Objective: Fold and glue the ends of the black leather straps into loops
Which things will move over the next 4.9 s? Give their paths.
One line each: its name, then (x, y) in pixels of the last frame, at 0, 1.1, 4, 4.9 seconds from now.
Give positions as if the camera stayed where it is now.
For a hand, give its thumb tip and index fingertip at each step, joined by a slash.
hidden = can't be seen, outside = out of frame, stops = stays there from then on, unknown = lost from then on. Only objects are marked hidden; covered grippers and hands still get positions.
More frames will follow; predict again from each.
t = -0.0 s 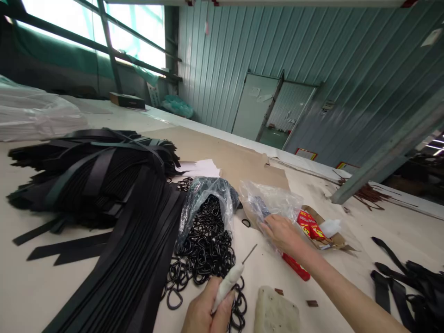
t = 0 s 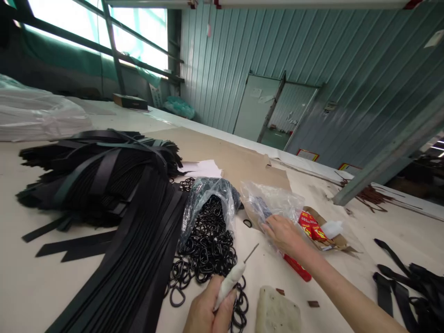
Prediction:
right hand: (265, 222)/(268, 227) outside outside outside

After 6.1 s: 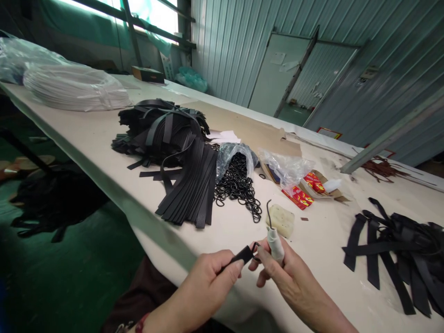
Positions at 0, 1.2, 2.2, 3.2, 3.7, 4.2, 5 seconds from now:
white-handled glue applicator tool: (275, 245) outside (246, 267) outside outside (265, 311) (264, 274)
black leather strap: (236, 262) (219, 270) (219, 273) (235, 272) (238, 273) (234, 267) (238, 268)
black D-ring: (255, 250) (223, 296) (217, 307) hidden hidden hidden hidden
left hand: (242, 260)/(237, 283) (221, 266)/(230, 258) (231, 285)/(242, 281) (239, 286)/(249, 283) (240, 287)/(250, 288) (233, 290)/(247, 279) (242, 279)/(250, 293)
right hand: (258, 246)/(256, 254) (244, 332)/(225, 314) (227, 270)/(231, 284) (249, 295)/(240, 312) (248, 296)/(244, 311) (247, 292)/(245, 280) (241, 270)/(242, 284)

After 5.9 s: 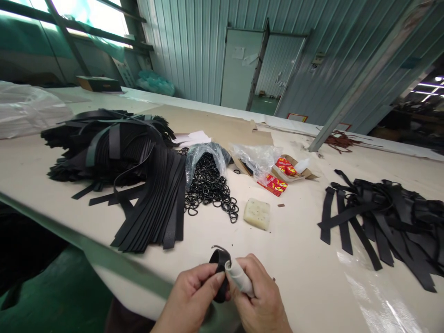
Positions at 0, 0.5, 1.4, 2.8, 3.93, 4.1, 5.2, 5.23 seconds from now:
white-handled glue applicator tool: (239, 277) (243, 286) (277, 204) (261, 238) (232, 270) (228, 274) (230, 278) (230, 278)
black leather strap: (221, 265) (226, 249) (218, 228) (218, 258) (205, 275) (203, 278) (204, 272) (204, 272)
black D-ring: hidden hidden (223, 242) (212, 297) hidden hidden hidden hidden
left hand: (231, 274)/(230, 293) (230, 261)/(237, 260) (212, 245)/(223, 236) (221, 267)/(231, 284) (208, 283)/(223, 285) (206, 285)/(221, 288) (207, 281)/(215, 263) (207, 283)/(216, 264)
right hand: (236, 277)/(228, 279) (247, 270)/(240, 256) (259, 201)/(262, 205) (251, 227)/(245, 243) (209, 273)/(215, 287) (208, 278)/(213, 293) (208, 286)/(210, 284) (209, 285)/(211, 284)

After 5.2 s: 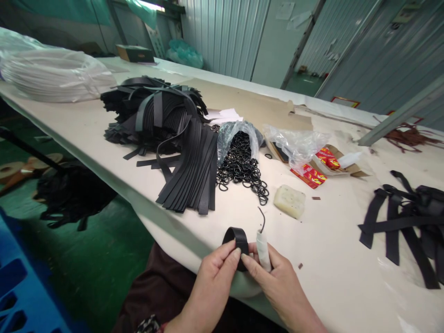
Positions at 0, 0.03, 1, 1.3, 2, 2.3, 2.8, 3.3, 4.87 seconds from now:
white-handled glue applicator tool: (264, 253) (264, 253) (267, 258) (271, 259) (344, 204) (322, 197) (368, 209) (346, 239) hidden
black leather strap: (239, 241) (240, 242) (249, 239) (255, 231) (254, 203) (251, 202) (247, 204) (258, 218) (233, 239)
black D-ring: hidden hidden (253, 266) (258, 251) (268, 222) (266, 221) (259, 226) (272, 243) hidden
left hand: (244, 250)/(251, 237) (245, 251)/(252, 237) (257, 243)/(260, 242) (266, 239)/(270, 240) (257, 225)/(272, 215) (255, 223)/(270, 215) (250, 227)/(262, 221) (258, 242)/(274, 241) (234, 242)/(242, 262)
right hand: (243, 253)/(242, 253) (244, 253)/(243, 253) (264, 251)/(257, 251) (270, 252)/(258, 244) (315, 188)/(308, 198) (298, 185)/(300, 199) (318, 193)/(314, 201) (324, 221)/(310, 232) unknown

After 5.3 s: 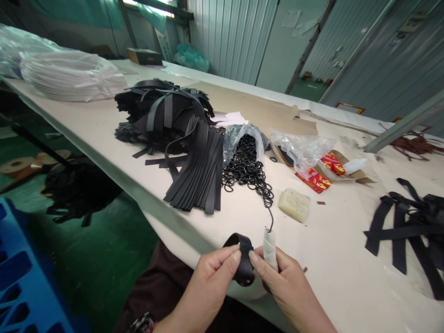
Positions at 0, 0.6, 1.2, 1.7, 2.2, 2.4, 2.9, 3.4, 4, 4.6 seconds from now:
white-handled glue applicator tool: (270, 253) (263, 257) (259, 250) (256, 248) (272, 242) (278, 239) (291, 227) (290, 226) (276, 227) (261, 238)
black leather strap: (243, 253) (239, 258) (234, 257) (232, 255) (237, 239) (240, 234) (251, 224) (251, 228) (248, 227) (243, 245)
black D-ring: (245, 281) (243, 289) (237, 284) (235, 281) hidden hidden hidden hidden (246, 252) (246, 257)
left hand: (246, 252)/(259, 248) (243, 264)/(255, 262) (238, 257)/(251, 262) (235, 255)/(247, 263) (241, 252)/(255, 239) (244, 246)/(259, 235) (258, 237)/(267, 226) (266, 243)/(272, 230) (260, 235)/(260, 242) (250, 231)/(252, 241)
right hand: (248, 251)/(248, 264) (243, 257)/(247, 269) (239, 251)/(238, 260) (235, 246)/(237, 259) (245, 240)/(243, 245) (251, 237)/(244, 237) (261, 224)/(252, 226) (265, 223)/(255, 230) (255, 224)/(254, 231) (259, 238)/(246, 226)

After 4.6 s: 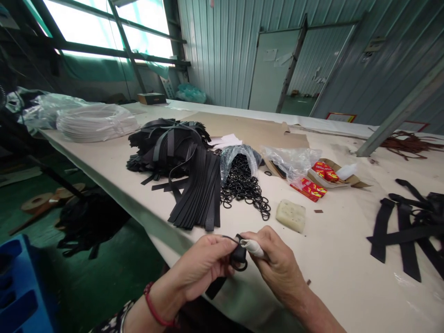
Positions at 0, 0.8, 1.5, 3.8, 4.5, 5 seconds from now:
white-handled glue applicator tool: (254, 248) (260, 240) (253, 230) (221, 201) (239, 216) (276, 295)
black leather strap: (237, 255) (234, 256) (228, 244) hidden hidden hidden
black D-ring: (240, 266) (238, 227) (230, 213) hidden hidden hidden
black leather strap: hidden hidden hidden (214, 199) (225, 220) (232, 246)
left hand: (240, 240)/(243, 249) (239, 246)/(245, 237) (228, 233)/(234, 225) (228, 244)/(235, 244) (216, 230)/(222, 237) (238, 217)/(241, 215)
right hand: (253, 249)/(240, 238) (240, 239)/(241, 248) (233, 229)/(239, 240) (216, 211)/(223, 211) (222, 231)/(234, 231) (256, 303)/(269, 312)

